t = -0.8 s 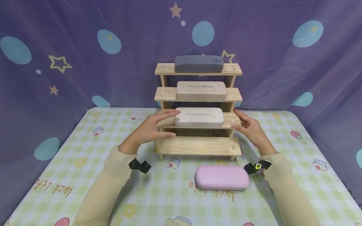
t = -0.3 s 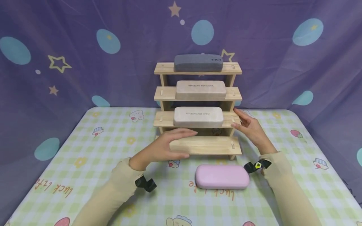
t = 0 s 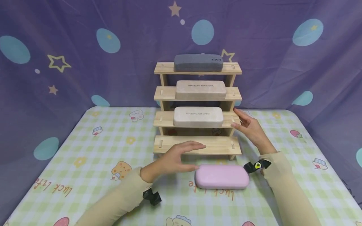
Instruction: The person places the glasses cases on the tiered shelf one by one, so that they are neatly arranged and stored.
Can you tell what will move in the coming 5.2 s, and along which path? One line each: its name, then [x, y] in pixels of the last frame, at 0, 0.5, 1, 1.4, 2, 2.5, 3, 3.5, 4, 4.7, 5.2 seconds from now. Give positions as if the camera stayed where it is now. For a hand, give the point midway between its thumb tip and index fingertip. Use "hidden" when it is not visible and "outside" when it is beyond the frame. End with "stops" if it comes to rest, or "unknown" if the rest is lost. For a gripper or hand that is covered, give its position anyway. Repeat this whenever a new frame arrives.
pink glasses case: [222, 177] [222, 177] [222, 177] [222, 177] [221, 177] [222, 177] [222, 177] [222, 177] [220, 176] [214, 169] [207, 160]
left hand: [198, 157] [206, 168] [207, 169] [206, 171] [205, 176] [205, 175] [206, 176] [206, 176] [204, 175] [198, 167] [190, 159]

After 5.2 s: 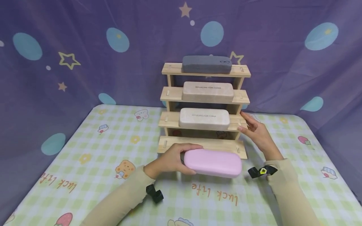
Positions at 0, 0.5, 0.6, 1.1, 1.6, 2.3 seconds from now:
pink glasses case: [212, 163] [207, 152] [206, 150] [204, 146] stops
left hand: [195, 160] [190, 150] [189, 148] [188, 145] [187, 144] [185, 143]

